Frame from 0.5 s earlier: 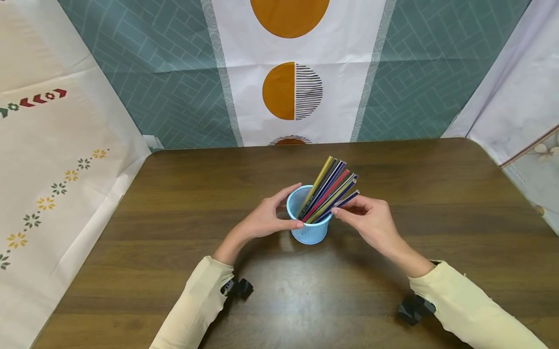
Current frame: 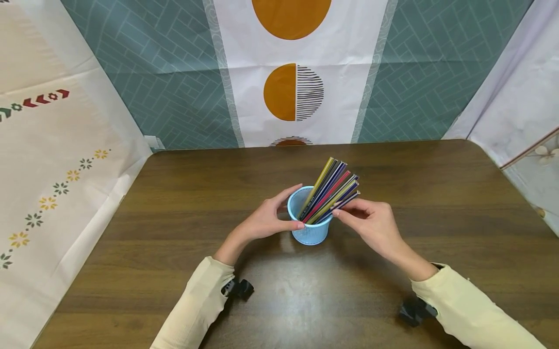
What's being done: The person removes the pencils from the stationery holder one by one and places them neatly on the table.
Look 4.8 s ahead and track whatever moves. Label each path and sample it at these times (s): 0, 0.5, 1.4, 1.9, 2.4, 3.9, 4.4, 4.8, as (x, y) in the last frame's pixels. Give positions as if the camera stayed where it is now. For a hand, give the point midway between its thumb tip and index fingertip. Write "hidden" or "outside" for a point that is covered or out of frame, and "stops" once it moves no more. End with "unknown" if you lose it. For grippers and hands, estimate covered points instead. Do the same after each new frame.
dark blue striped pencil: (335, 208) (338, 206) (337, 197) (344, 186) (349, 182) (366, 191) (369, 192) (369, 195)
right hand: (333, 213) (336, 207) (337, 198) (348, 182) (353, 172) (362, 171) stops

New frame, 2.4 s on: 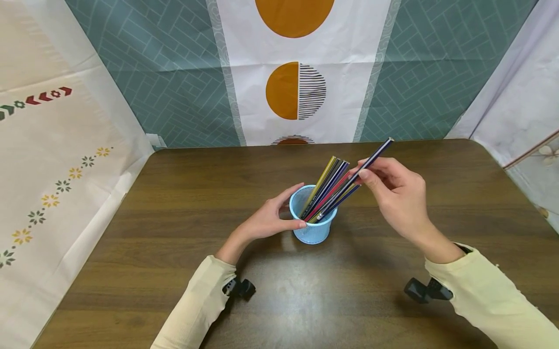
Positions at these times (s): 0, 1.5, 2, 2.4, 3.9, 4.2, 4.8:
dark blue striped pencil: (352, 181) (370, 190) (372, 192) (372, 195) (356, 219) (353, 222) (351, 226)
right hand: (356, 171) (365, 170) (368, 169) (367, 171) (348, 191) (345, 195) (344, 201)

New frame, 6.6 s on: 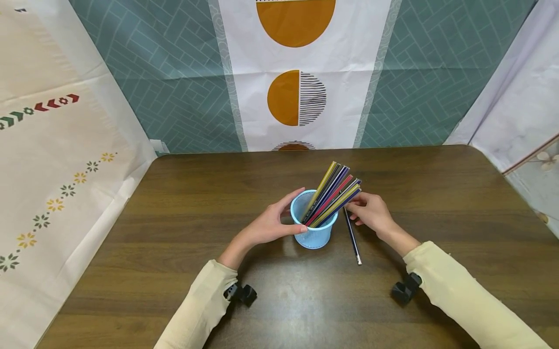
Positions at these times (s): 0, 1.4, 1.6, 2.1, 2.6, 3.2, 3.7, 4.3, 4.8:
dark blue striped pencil: (337, 209) (337, 209) (337, 209) (337, 209) (338, 209) (338, 209) (340, 207) (344, 204) (348, 200)
right hand: (345, 205) (342, 210) (341, 211) (339, 211) (338, 209) (337, 209) (343, 206) (347, 201) (354, 195)

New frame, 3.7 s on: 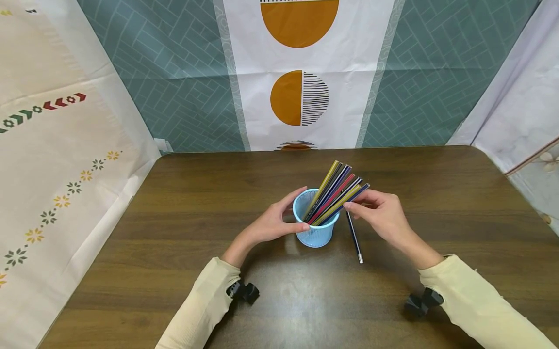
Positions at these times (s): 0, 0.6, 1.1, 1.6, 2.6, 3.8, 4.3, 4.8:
dark blue striped pencil: (342, 207) (346, 203) (350, 199) (357, 195) (371, 184) (377, 194) (375, 199) (374, 205)
right hand: (345, 205) (349, 200) (356, 193) (364, 185) (377, 171) (377, 173) (373, 176) (370, 181)

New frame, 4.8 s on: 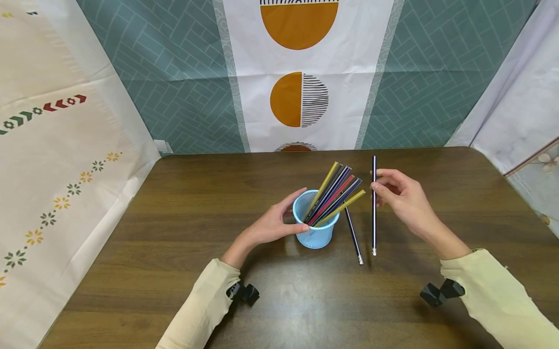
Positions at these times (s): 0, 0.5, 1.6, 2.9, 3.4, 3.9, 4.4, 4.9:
dark blue striped pencil: (374, 206) (372, 213) (363, 226) (360, 229) stops
right hand: (370, 182) (365, 186) (354, 201) (351, 206) stops

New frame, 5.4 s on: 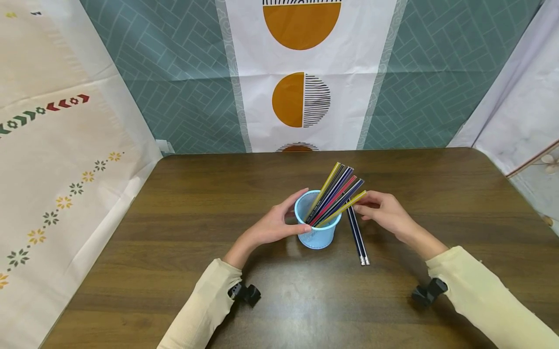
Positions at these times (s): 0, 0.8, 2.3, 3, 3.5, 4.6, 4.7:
yellow pencil: (341, 209) (341, 209) (342, 210) (343, 207) (343, 203) (360, 180) (363, 179)
right hand: (352, 206) (345, 213) (340, 213) (341, 210) (342, 205) (362, 172) (364, 170)

